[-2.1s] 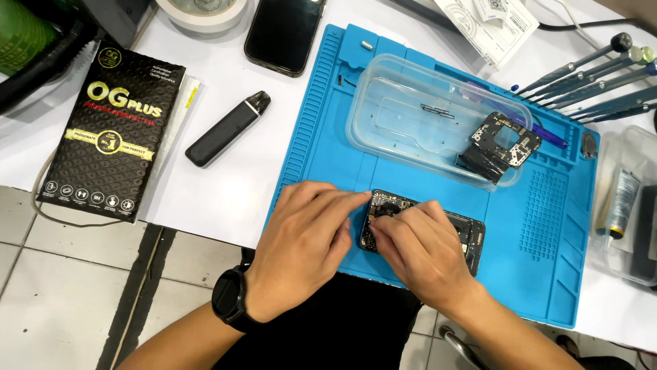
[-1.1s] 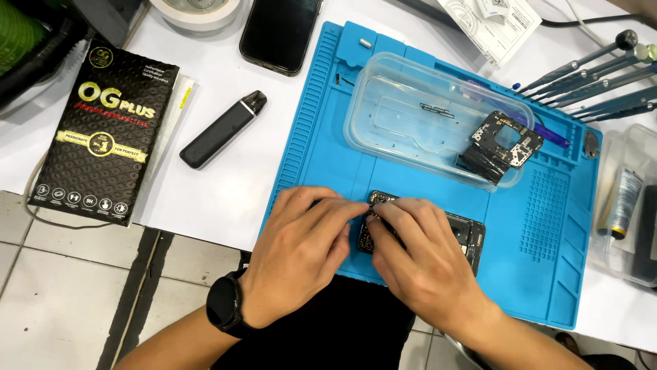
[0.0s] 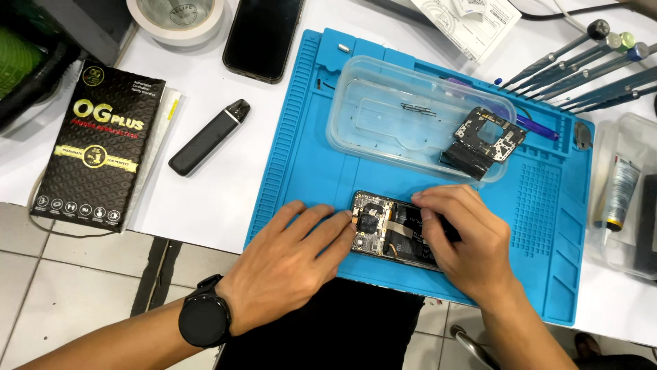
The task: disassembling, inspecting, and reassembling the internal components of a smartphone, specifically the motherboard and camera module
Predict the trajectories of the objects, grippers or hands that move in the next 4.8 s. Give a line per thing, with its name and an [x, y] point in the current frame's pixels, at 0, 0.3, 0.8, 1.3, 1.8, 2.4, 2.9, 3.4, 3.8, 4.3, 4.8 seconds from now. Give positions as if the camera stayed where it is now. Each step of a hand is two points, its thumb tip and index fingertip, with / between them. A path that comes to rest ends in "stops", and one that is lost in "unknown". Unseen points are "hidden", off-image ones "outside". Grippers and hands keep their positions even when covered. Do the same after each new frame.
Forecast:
left hand: [341, 252]/[352, 229] [343, 247]/[352, 222] [341, 245]/[352, 219] [342, 244]/[353, 224] [348, 262]/[357, 237] [350, 266]/[345, 252] [346, 262]/[347, 252] stops
right hand: [425, 206]/[416, 204] [426, 205]/[418, 205] [422, 205]/[416, 205] [406, 217]/[382, 207] [411, 219]/[382, 207] [414, 215]/[395, 203] [402, 215]/[388, 197] [404, 213]/[392, 199] [415, 211]/[398, 202] [408, 215]/[394, 202] [403, 216]/[391, 201]

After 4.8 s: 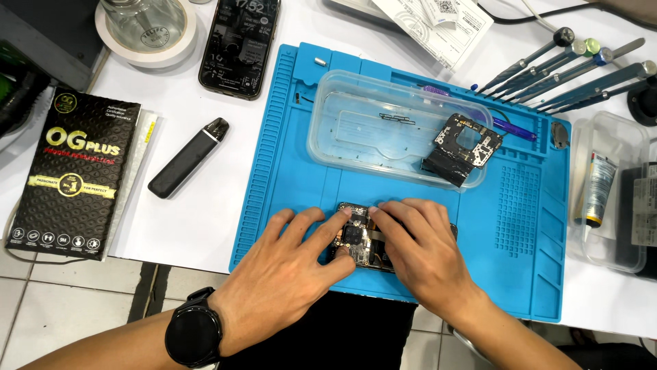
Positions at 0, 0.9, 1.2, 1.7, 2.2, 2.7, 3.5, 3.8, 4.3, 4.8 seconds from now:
left hand: [332, 274]/[334, 264] [333, 274]/[337, 263] [333, 272]/[337, 263] [326, 270]/[336, 260] [327, 261]/[335, 238] [319, 260]/[335, 235] [321, 259]/[337, 241] [320, 265]/[335, 241] [313, 258]/[334, 243] [315, 259]/[336, 248]
right hand: [386, 225]/[373, 211] [385, 224]/[372, 208] [390, 220]/[372, 209] [375, 250]/[356, 240] stops

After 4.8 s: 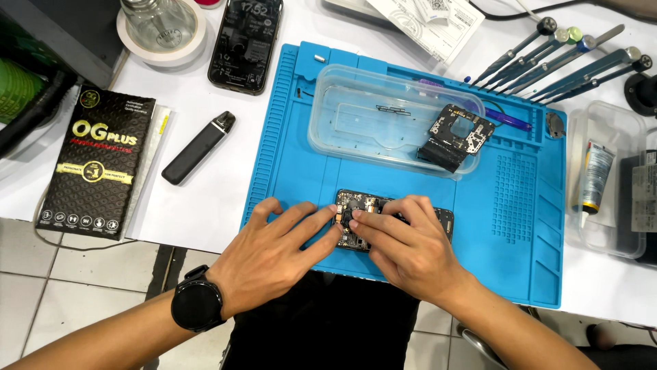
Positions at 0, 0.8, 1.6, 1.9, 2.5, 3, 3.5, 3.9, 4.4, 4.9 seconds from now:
black motherboard cover plate with camera cutout: [456, 137] [456, 137] [456, 137] [456, 137] [456, 137] [456, 137] [453, 137] [466, 133] [398, 211] [389, 235]
left hand: [315, 239]/[334, 229] [316, 240]/[335, 232] [319, 245]/[330, 243] [324, 246]/[331, 240] [321, 246]/[331, 240] [320, 247]/[330, 243] [324, 245]/[333, 240] [315, 251]/[334, 240] [378, 230]/[389, 217] [361, 234]/[377, 212]
right hand: [373, 230]/[354, 224] [373, 230]/[354, 222] [383, 232]/[366, 232] [380, 232]/[364, 228] [388, 219]/[368, 216] [380, 214]/[368, 216] [490, 130]/[513, 121] [488, 137]/[503, 147] [368, 255]/[380, 255] [385, 245]/[395, 198]

